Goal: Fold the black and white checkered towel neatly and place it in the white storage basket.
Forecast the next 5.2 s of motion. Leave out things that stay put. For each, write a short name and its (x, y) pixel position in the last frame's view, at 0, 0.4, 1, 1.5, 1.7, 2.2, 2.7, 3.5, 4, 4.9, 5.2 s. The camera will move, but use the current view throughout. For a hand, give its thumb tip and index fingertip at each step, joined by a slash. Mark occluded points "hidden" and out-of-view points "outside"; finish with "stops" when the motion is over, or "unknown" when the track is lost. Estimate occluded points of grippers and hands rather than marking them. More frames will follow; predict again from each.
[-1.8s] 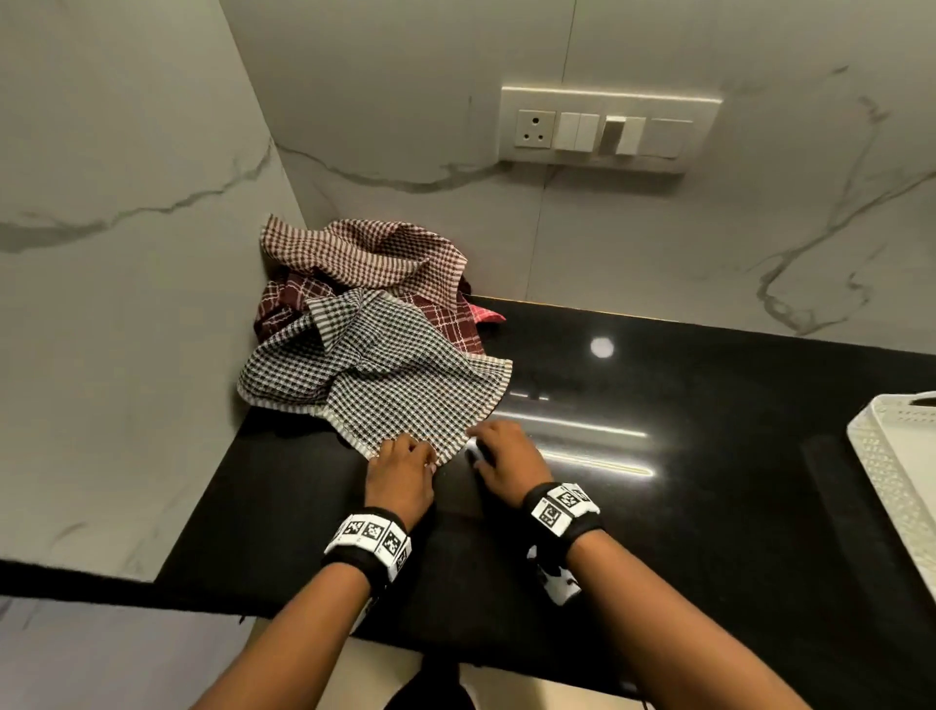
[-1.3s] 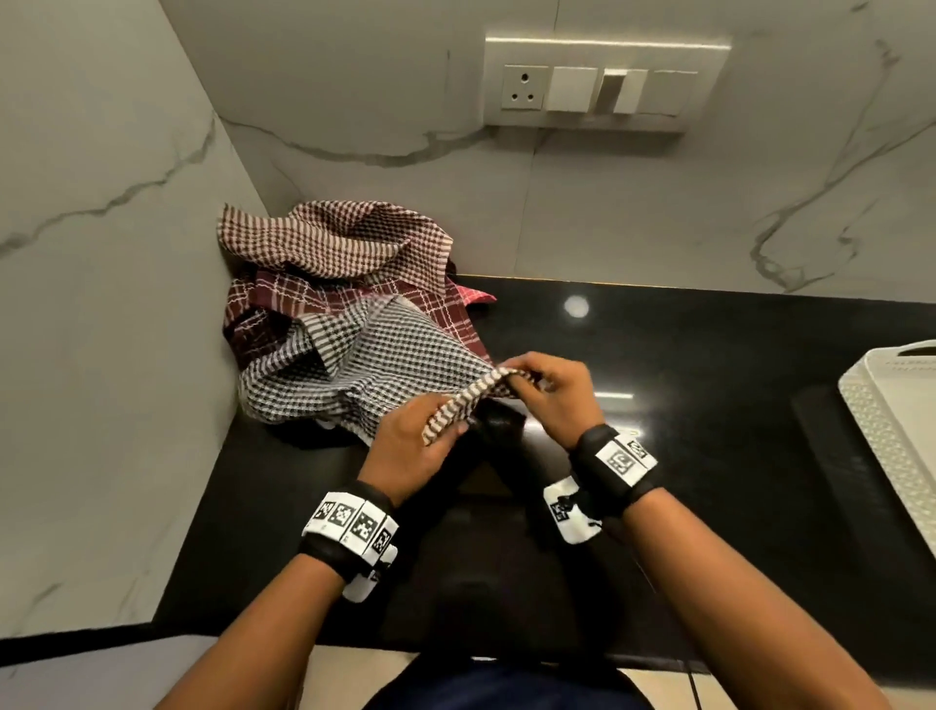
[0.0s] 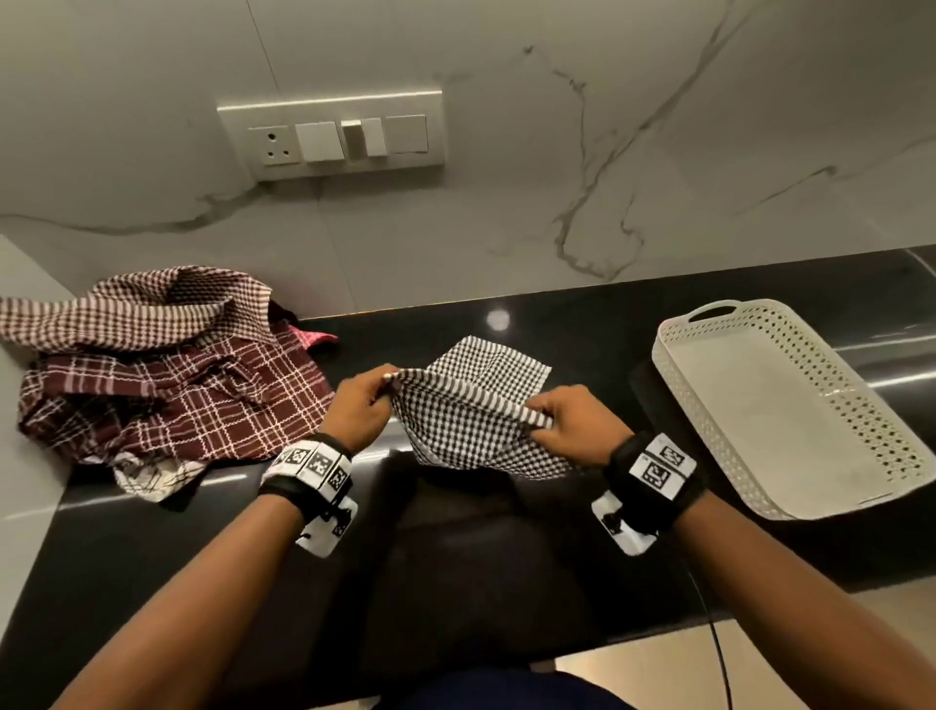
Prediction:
black and white checkered towel: (475, 410) (457, 268) (470, 414) (481, 459) (493, 452) (503, 448) (495, 442) (496, 462) (470, 469) (521, 456) (523, 446)
left hand: (388, 392)/(405, 392) (365, 212)/(381, 201) (432, 449)/(418, 481) (409, 382)/(398, 402) (430, 359)/(444, 399) (420, 356)/(416, 335) (454, 383)/(448, 351) (476, 481)/(432, 422) (427, 452)/(406, 414) (475, 389)/(475, 422) (447, 388)/(440, 404)
right hand: (538, 434)/(535, 439) (551, 216)/(529, 196) (499, 500)/(514, 488) (493, 451)/(524, 427) (482, 402)/(511, 366) (489, 435)/(500, 359) (481, 434)/(512, 386) (608, 416)/(642, 405) (536, 385)/(549, 371) (485, 418)/(492, 418) (475, 520)/(481, 491)

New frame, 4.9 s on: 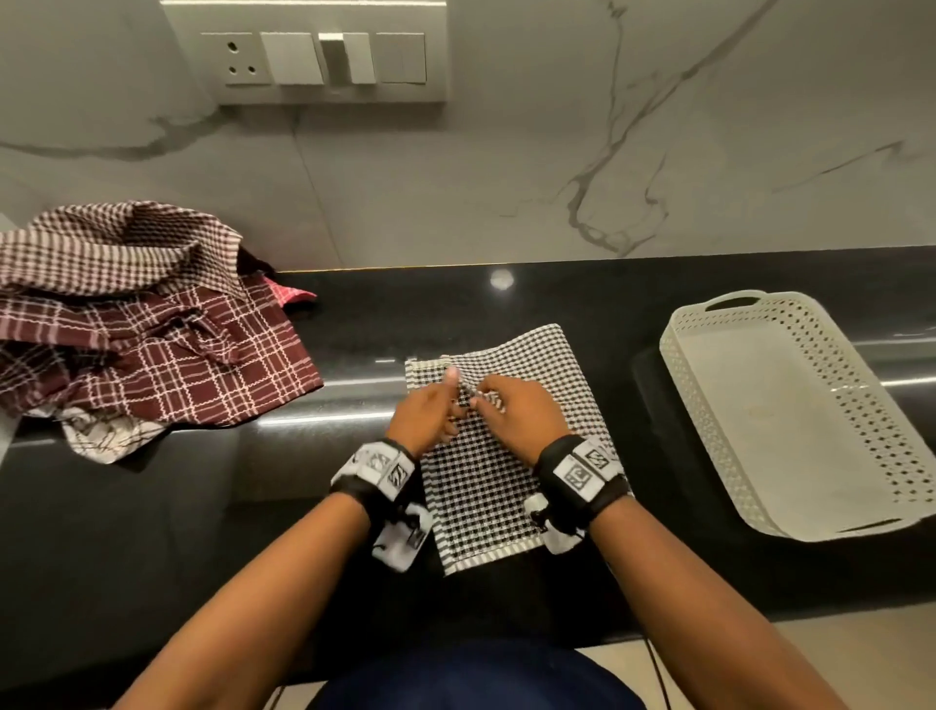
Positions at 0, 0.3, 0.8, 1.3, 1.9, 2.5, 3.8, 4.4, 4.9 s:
black and white checkered towel: (505, 447) (508, 433) (499, 438) (484, 435) (488, 434) (484, 441) (484, 456) (491, 466) (493, 436)
left hand: (461, 368)/(459, 403) (433, 361)/(423, 378) (413, 359)/(408, 365) (397, 356)/(394, 357) (392, 447)/(381, 435) (432, 381)/(421, 356) (449, 552)/(434, 466) (428, 408)/(418, 384) (408, 385)/(409, 374)
right hand: (469, 403)/(477, 402) (448, 509)/(458, 478) (446, 546)/(445, 530) (427, 549)/(426, 537) (542, 489)/(533, 465) (559, 389)/(564, 362) (538, 546)/(550, 472) (546, 406)/(547, 371) (571, 370)/(569, 363)

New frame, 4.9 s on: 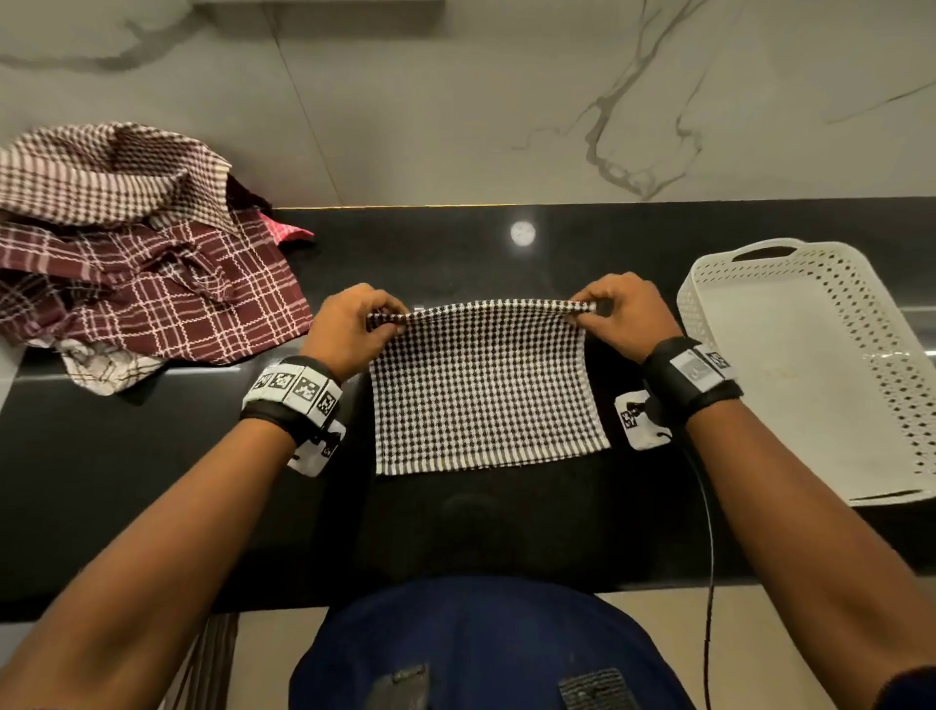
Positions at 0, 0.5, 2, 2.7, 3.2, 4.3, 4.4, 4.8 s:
black and white checkered towel: (486, 384) (488, 421) (492, 421) (556, 392) (512, 402) (506, 399) (514, 398) (507, 403)
left hand: (399, 327)/(401, 316) (385, 467)/(409, 458) (483, 442)/(452, 382) (531, 412)/(525, 372) (494, 408)/(492, 388) (519, 366)/(494, 390) (520, 367)/(491, 384) (507, 390)/(490, 381)
right hand: (572, 318)/(571, 310) (606, 445)/(589, 439) (563, 406)/(608, 372) (628, 373)/(641, 337) (533, 400)/(538, 374) (527, 401)/(524, 384) (538, 394)/(531, 361) (524, 421)/(523, 360)

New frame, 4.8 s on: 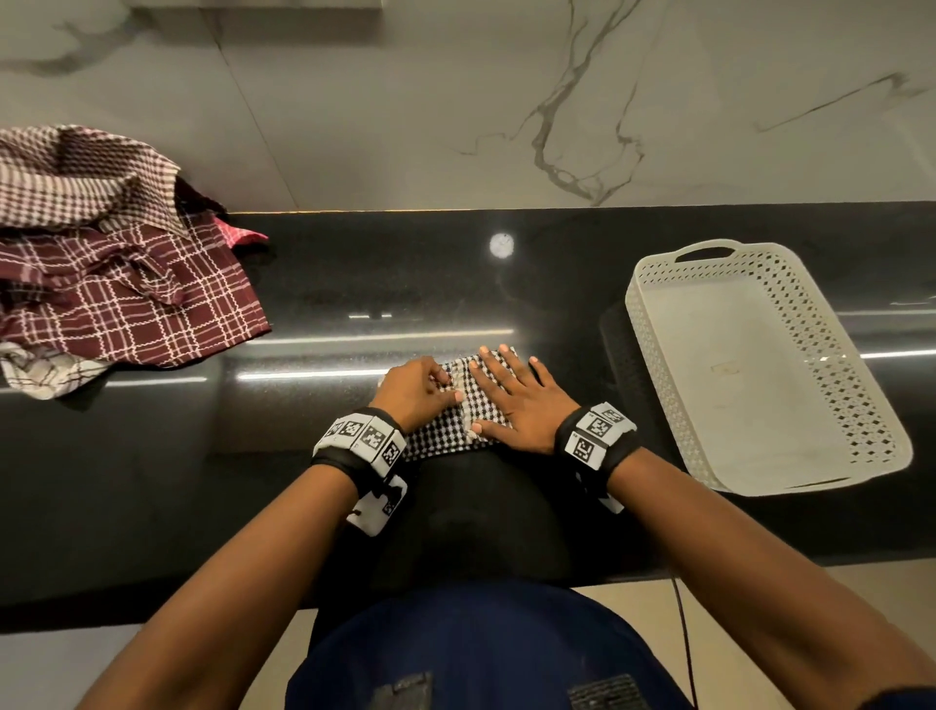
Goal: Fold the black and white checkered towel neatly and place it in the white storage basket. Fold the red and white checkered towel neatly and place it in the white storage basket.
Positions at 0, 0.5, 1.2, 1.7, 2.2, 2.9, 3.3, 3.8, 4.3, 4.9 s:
black and white checkered towel: (459, 405) (443, 407) (502, 396) (502, 393) (502, 405) (610, 336) (696, 301) (674, 305) (668, 314) (668, 314)
red and white checkered towel: (88, 179) (88, 179) (88, 179) (88, 179) (88, 179) (88, 179) (88, 179) (88, 179) (88, 179) outside
left hand: (459, 392)/(442, 383) (416, 387)/(395, 385) (495, 384)/(499, 355) (511, 414)/(502, 362) (498, 395)/(495, 372) (593, 308)/(611, 317) (670, 305)/(659, 285) (652, 331)/(658, 299) (340, 313)/(341, 298) (33, 281)/(25, 255)
right hand: (475, 423)/(476, 363) (469, 420)/(460, 365) (528, 391)/(520, 361) (514, 363)/(536, 359) (492, 369)/(528, 389) (633, 323)/(638, 317) (692, 300)/(691, 299) (644, 329)/(652, 288) (404, 264)/(402, 252) (96, 165)/(109, 177)

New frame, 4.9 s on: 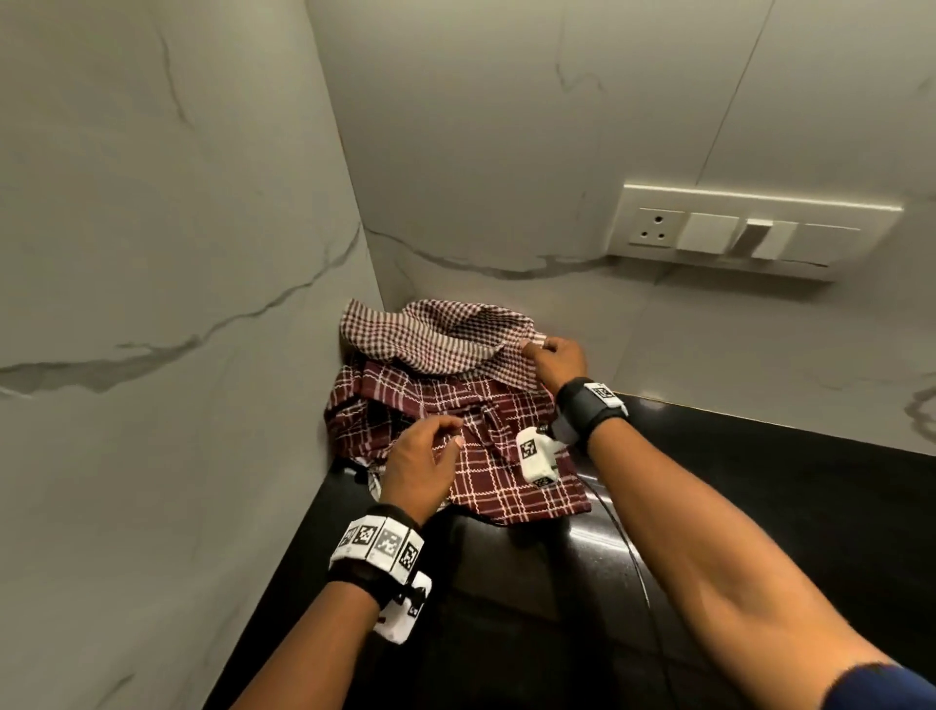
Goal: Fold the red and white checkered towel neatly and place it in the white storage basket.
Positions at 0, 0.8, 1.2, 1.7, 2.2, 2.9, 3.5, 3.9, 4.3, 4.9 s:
red and white checkered towel: (443, 338) (727, 612) (913, 703) outside (854, 652) (797, 652) (797, 643) (804, 665) (832, 650) (840, 638)
left hand: (464, 440)/(463, 417) (754, 531)/(746, 539) (790, 637)/(776, 640) (648, 545)/(661, 542) (661, 489)/(651, 474) (728, 700)/(664, 575) (732, 666)/(690, 639) (790, 634)/(746, 553) outside outside
right hand: (520, 350)/(524, 360) (850, 602)/(841, 538) outside outside outside outside (839, 562)/(808, 504) outside/(834, 598) outside/(862, 693) outside

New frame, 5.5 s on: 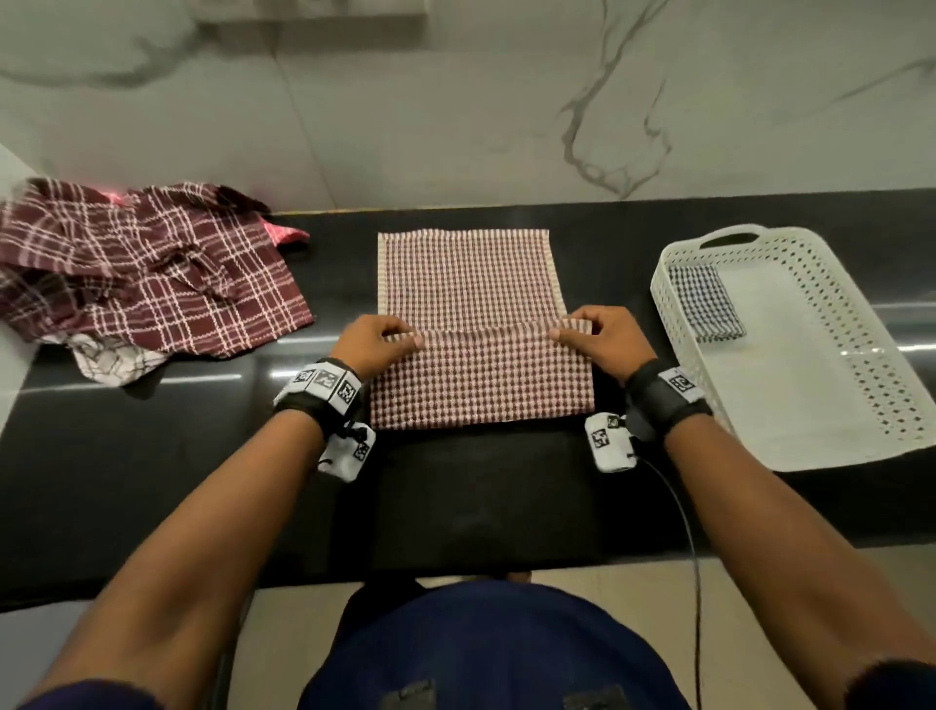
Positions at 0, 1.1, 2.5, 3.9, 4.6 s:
red and white checkered towel: (477, 334) (478, 383) (474, 375) (463, 373) (468, 370)
left hand: (422, 346)/(413, 346) (402, 352)/(399, 352) (443, 367)/(411, 321) (382, 416)/(380, 400) (386, 337)/(383, 354)
right hand: (554, 339)/(561, 337) (548, 344)/(555, 340) (504, 394)/(533, 313) (550, 434)/(541, 417) (552, 338)/(551, 356)

